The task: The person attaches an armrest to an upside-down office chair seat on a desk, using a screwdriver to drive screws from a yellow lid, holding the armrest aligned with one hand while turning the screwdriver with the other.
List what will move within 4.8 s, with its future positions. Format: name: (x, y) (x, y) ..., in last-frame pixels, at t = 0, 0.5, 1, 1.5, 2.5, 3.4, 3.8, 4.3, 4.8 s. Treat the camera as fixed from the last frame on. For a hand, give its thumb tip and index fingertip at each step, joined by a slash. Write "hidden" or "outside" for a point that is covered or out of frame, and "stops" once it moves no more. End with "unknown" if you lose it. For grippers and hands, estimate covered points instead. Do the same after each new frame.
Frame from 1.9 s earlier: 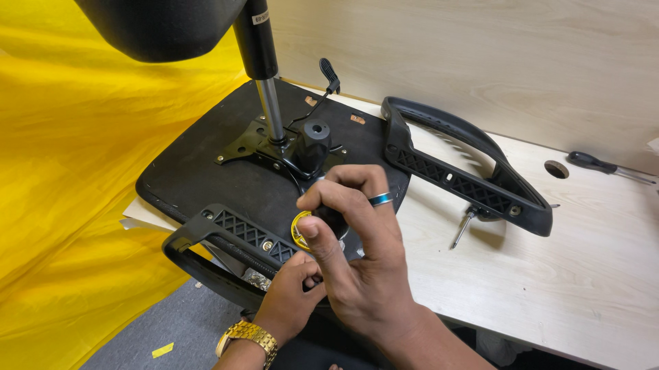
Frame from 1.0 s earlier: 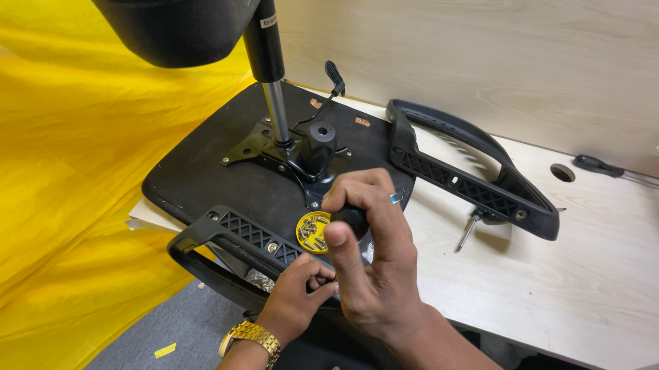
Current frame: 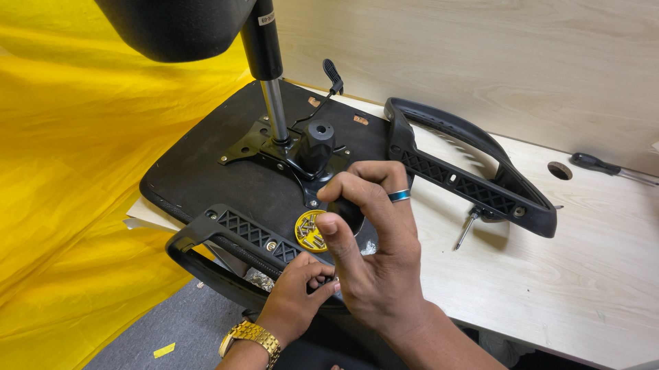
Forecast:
black-handled screwdriver: (345, 217) (339, 212) (327, 216) (325, 216) (323, 211) (323, 222) (330, 206) (324, 212) (340, 206)
left hand: (340, 287)/(337, 277) (339, 287)/(337, 276) (336, 289)/(335, 278) (337, 289)/(331, 284) (335, 289)/(335, 279) (335, 286)/(325, 285) (336, 288)/(329, 284) (337, 289)/(334, 280) (340, 289)/(336, 281)
right hand: (324, 220)/(327, 195) (317, 221)/(320, 192) (311, 213)/(302, 200) (315, 204)/(303, 190) (316, 205)/(301, 186) (290, 226)/(297, 208) (319, 193)/(309, 185) (312, 200)/(294, 191) (339, 186)/(322, 172)

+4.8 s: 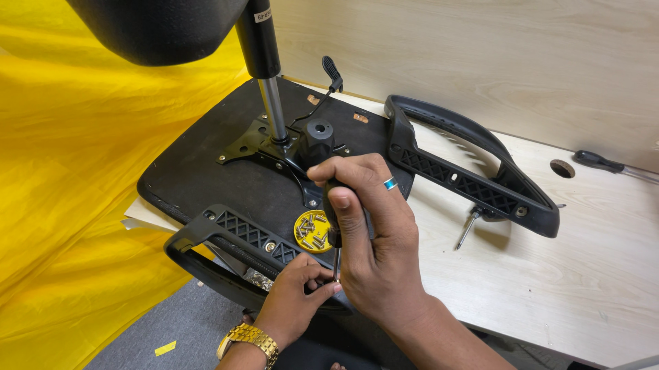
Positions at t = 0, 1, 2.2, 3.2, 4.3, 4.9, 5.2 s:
black-handled screwdriver: (336, 209) (330, 202) (308, 217) (319, 207) (314, 212) (329, 217) (324, 208)
right hand: (334, 188)/(317, 173) (309, 191)/(302, 171) (305, 206)/(281, 200) (309, 199)/(292, 189) (293, 207)/(287, 195) (322, 201)/(306, 186) (308, 212)/(302, 182)

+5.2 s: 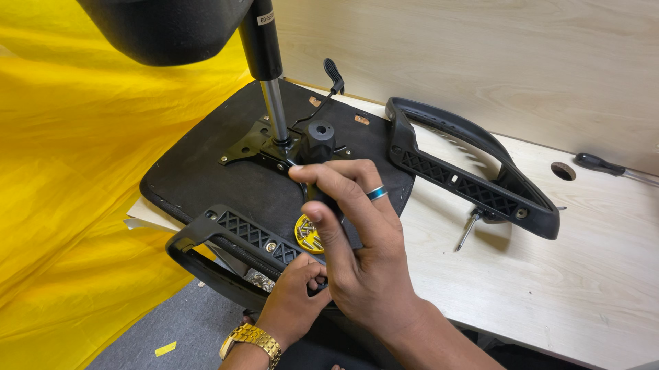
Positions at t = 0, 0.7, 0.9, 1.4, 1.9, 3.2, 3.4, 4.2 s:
black-handled screwdriver: (323, 207) (334, 205) (339, 205) (335, 217) (334, 214) (323, 215) (315, 214) (346, 197)
right hand: (308, 210)/(302, 181) (329, 189)/(316, 174) (312, 206)/(318, 181) (304, 229)/(318, 194) (318, 215)/(311, 202) (300, 211)/(297, 192) (305, 207)/(290, 192) (359, 190)/(325, 159)

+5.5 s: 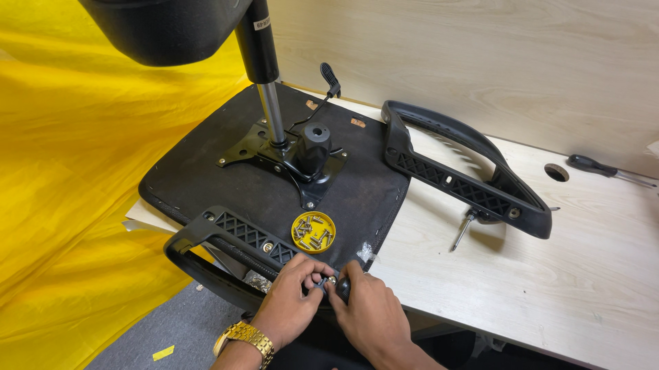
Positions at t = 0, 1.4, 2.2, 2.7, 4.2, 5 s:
right hand: (328, 288)/(346, 287) (326, 286)/(338, 279) (326, 286)/(335, 278) (328, 288)/(335, 279) (326, 287)/(332, 279) (329, 292)/(339, 278)

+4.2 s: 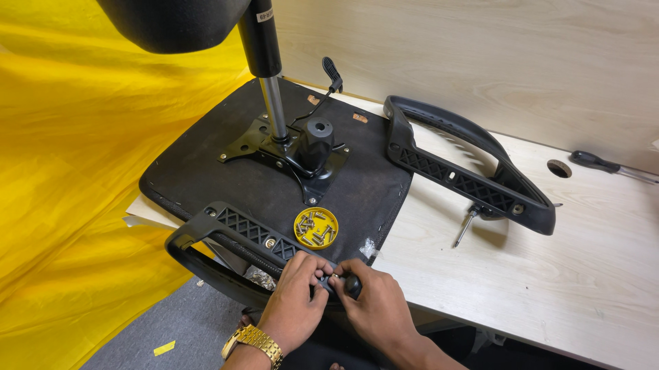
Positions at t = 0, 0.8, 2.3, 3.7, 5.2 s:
black-handled screwdriver: (351, 286) (351, 284) (360, 280) (360, 280) (372, 219)
silver screw: (334, 276) (335, 276) (334, 272) hidden (274, 283)
left hand: (324, 289)/(330, 273) (324, 290)/(328, 277) (340, 280)/(330, 274) (328, 259)/(320, 284) (292, 285)/(290, 262)
right hand: (329, 281)/(335, 273) (332, 287)/(341, 273) (345, 275)/(343, 274) (341, 277)/(341, 261) (344, 210)/(350, 184)

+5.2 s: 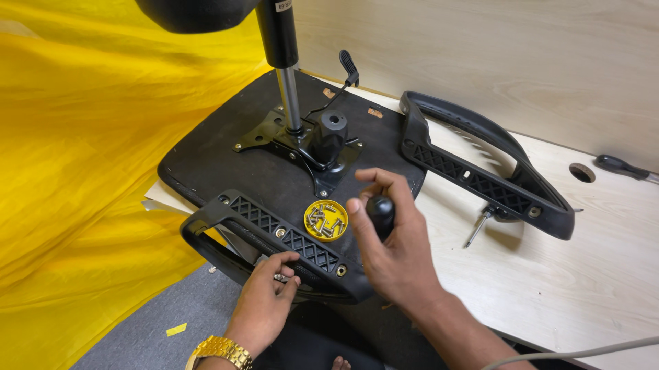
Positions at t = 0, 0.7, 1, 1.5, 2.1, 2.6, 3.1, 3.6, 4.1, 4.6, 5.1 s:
black-handled screwdriver: (379, 217) (364, 170) (325, 147) (287, 138) (274, 150) (231, 162) (213, 164) (202, 159) (232, 170) (232, 167) (249, 161)
silver screw: (280, 277) (271, 263) (271, 257) hidden hidden hidden hidden hidden hidden hidden hidden
silver screw: (280, 232) (280, 232) (280, 232) (280, 232) hidden hidden hidden hidden hidden hidden (264, 234)
left hand: (298, 280)/(297, 257) (285, 264)/(281, 233) (281, 260)/(287, 232) (278, 254)/(292, 229) (285, 243)/(288, 241) (279, 239)/(282, 240) (281, 241)/(282, 240) (281, 241)/(283, 240) (285, 243)/(282, 240) (283, 238)/(287, 233) (282, 241)/(284, 238)
right hand: (351, 207)/(359, 182) (331, 152)/(349, 152) (292, 128)/(315, 131) (260, 122)/(275, 122) (253, 133)/(266, 128) (210, 148)/(221, 139) (195, 155)/(196, 136) (189, 157)/(188, 130) (212, 171)/(226, 142) (212, 161)/(221, 135) (232, 151)/(247, 123)

